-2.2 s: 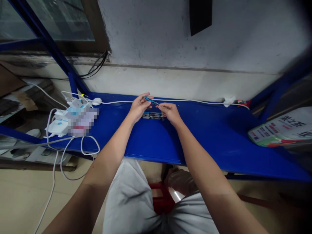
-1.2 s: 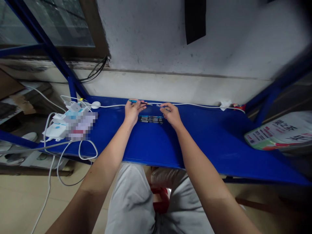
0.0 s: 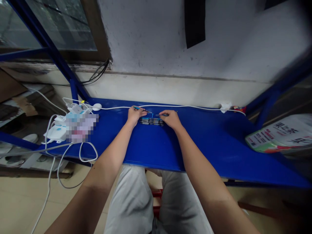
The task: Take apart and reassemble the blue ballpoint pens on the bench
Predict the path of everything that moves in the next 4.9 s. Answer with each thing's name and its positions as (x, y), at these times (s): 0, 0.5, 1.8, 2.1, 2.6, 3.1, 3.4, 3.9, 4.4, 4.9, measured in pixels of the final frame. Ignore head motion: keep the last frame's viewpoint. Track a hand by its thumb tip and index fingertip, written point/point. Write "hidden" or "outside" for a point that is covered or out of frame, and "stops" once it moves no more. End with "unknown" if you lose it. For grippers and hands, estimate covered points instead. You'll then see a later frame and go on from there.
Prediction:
blue ballpoint pen: (139, 109) (139, 108) (142, 107) (143, 110) (142, 109) (144, 115) (144, 115) (144, 115) (146, 115) (146, 109)
left hand: (144, 108)/(141, 108) (144, 108)/(141, 108) (147, 108)/(146, 107) (145, 113)/(147, 113) (143, 112)/(141, 112) (139, 109)/(140, 113) (138, 110)/(139, 112) (140, 111)/(142, 110) (148, 113)/(149, 113) (145, 109)/(148, 107)
right hand: (161, 116)/(159, 115) (161, 115)/(159, 114) (163, 113)/(160, 113) (165, 114)/(162, 114) (163, 113)/(161, 113) (170, 111)/(166, 112) (170, 111)/(166, 112) (169, 112)/(166, 112) (157, 113)/(154, 114) (155, 113)/(152, 116)

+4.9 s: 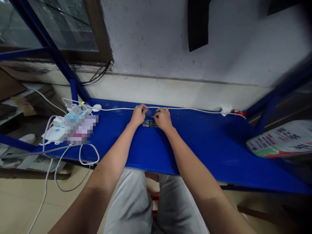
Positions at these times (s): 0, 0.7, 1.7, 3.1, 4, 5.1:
blue ballpoint pen: (146, 111) (147, 111) (147, 112) (143, 117) stops
left hand: (145, 110)/(149, 109) (151, 110)/(150, 109) (148, 109)/(145, 111) (145, 117)/(147, 118) stops
right hand: (155, 116)/(153, 118) (154, 113)/(152, 115) (159, 115)/(158, 115) (165, 117)/(162, 116) (166, 119)/(163, 120) (164, 117)/(163, 118)

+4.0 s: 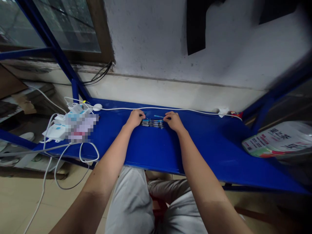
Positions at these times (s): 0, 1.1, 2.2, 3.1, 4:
blue ballpoint pen: (143, 116) (144, 116) (143, 110) stops
left hand: (144, 117)/(146, 118) (146, 116)/(147, 117) (144, 108)/(142, 110) stops
right hand: (165, 119)/(163, 120) (164, 117)/(162, 118) (166, 115)/(164, 115) (164, 115)/(162, 113) (162, 117)/(161, 116)

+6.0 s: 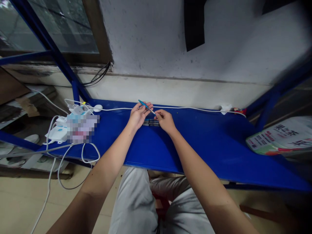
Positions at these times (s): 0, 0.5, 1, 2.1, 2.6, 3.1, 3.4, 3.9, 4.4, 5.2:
blue ballpoint pen: (147, 107) (147, 107) (147, 110) (157, 107) (159, 108) (158, 109) (158, 108) (158, 108) (159, 108) (153, 113)
left hand: (147, 105)/(145, 103) (146, 103)/(144, 103) (147, 104)/(144, 105) (147, 104)/(146, 107) (141, 100)/(149, 105) (139, 100)/(150, 105) (139, 100)/(150, 105) (138, 100)/(150, 104) (139, 100)/(150, 106) (143, 113)/(145, 112)
right hand: (156, 114)/(154, 114) (155, 115)/(153, 115) (153, 116)/(151, 116) (169, 103)/(158, 106) (170, 104)/(163, 107) (171, 105)/(164, 108) (171, 105)/(164, 108) (170, 105)/(167, 107) (170, 103)/(162, 107) (163, 114)/(161, 113)

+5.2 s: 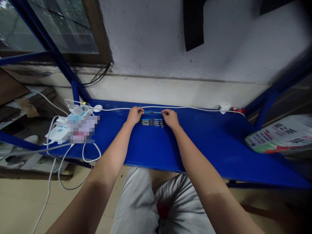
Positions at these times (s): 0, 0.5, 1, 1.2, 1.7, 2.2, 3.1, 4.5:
blue ballpoint pen: (152, 119) (152, 119) (153, 119) (153, 119) (153, 113) (148, 109) stops
left hand: (143, 113)/(145, 112) (142, 111)/(142, 110) (144, 118)/(146, 118) (145, 117)/(146, 118) (146, 107)/(146, 108) (149, 106)/(149, 106) stops
right hand: (163, 114)/(160, 113) (163, 116)/(162, 115) (162, 117)/(162, 119) (161, 117)/(160, 119) (157, 115)/(157, 114) (153, 113)/(153, 117) (154, 113)/(152, 117) (152, 111)/(155, 117)

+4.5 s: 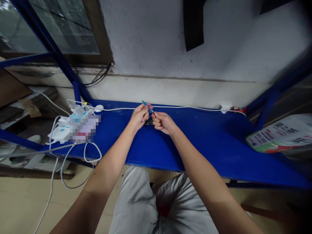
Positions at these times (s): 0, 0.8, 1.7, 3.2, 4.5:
blue ballpoint pen: (149, 108) (150, 108) (151, 109) (142, 106) (140, 111)
left hand: (151, 104)/(150, 106) (151, 104)/(150, 102) (153, 107)/(150, 107) (146, 103)/(142, 105) (143, 110)/(140, 110)
right hand: (153, 111)/(156, 117) (153, 112)/(154, 116) (154, 112)/(154, 115) (159, 111)/(160, 111) (161, 117)/(161, 116)

